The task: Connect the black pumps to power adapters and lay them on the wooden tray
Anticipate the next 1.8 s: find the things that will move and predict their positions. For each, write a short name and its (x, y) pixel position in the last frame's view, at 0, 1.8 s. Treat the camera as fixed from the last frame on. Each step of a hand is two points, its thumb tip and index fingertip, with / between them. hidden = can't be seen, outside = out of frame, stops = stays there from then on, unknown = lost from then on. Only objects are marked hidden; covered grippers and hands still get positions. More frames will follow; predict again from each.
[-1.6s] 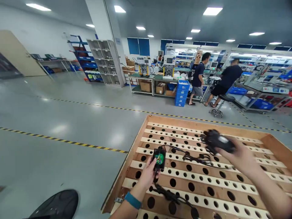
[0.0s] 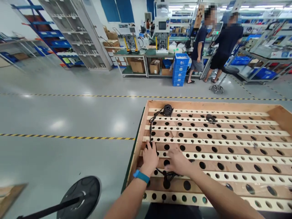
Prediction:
left hand: (155, 156)/(153, 142) outside

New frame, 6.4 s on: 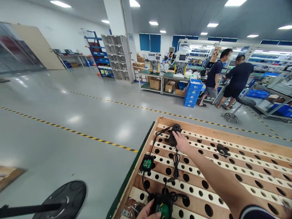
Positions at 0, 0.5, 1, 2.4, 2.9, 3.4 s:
black power adapter with green circuit board: hidden (172, 216) (155, 171) (158, 167) stops
right hand: (179, 145)/(174, 137) (173, 150)/(173, 147) outside outside unknown

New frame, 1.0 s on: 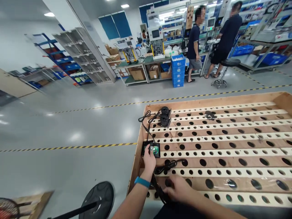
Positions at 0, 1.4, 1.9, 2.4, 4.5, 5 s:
black power adapter with green circuit board: hidden hidden hidden hidden (223, 199) (172, 154)
right hand: (165, 189)/(167, 183) outside unknown

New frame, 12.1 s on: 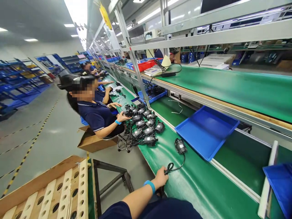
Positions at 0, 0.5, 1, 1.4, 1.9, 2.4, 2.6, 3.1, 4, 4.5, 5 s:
black power adapter with green circuit board: hidden hidden hidden (193, 177) (189, 175) (191, 180) (192, 179) (195, 180) outside (223, 218) hidden
left hand: (168, 176)/(168, 171) (170, 191)/(168, 179) (163, 166)/(164, 162) (159, 155)/(157, 154) (155, 152)/(156, 150) (155, 157)/(156, 154) (158, 160)/(158, 157) (161, 166)/(162, 163) (176, 178)/(179, 178) (172, 178)/(172, 177) (176, 184)/(176, 184)

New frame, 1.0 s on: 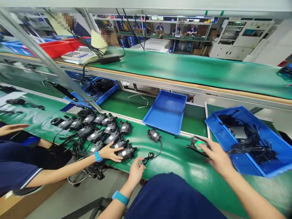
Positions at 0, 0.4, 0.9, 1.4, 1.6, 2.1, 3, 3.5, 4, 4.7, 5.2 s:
black power adapter with green circuit board: hidden (172, 154) (169, 155) (172, 157) (172, 155) (174, 155) (196, 177) (197, 166) hidden hidden hidden
left hand: (145, 164)/(144, 159) (136, 157)/(134, 158) (130, 158)/(130, 155) (133, 163)/(132, 159) (137, 164)/(136, 160) (143, 166)/(143, 163) (161, 167)/(163, 164) (157, 170)/(157, 167) (163, 172)/(163, 171) (168, 175)/(169, 175) (170, 176)/(169, 172)

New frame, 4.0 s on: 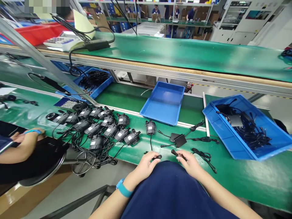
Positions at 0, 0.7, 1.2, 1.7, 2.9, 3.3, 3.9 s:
black pump with cable: (151, 128) (153, 129) (148, 130) (148, 130) (147, 131) (144, 131) (146, 129)
left hand: (159, 159)/(159, 158) (164, 162)/(165, 162) (166, 162)/(165, 159) (166, 165)/(165, 163) (166, 162)/(164, 156) (156, 164)/(153, 159) (151, 160)/(149, 160)
right hand: (177, 157)/(175, 156) (169, 162)/(173, 169) unknown

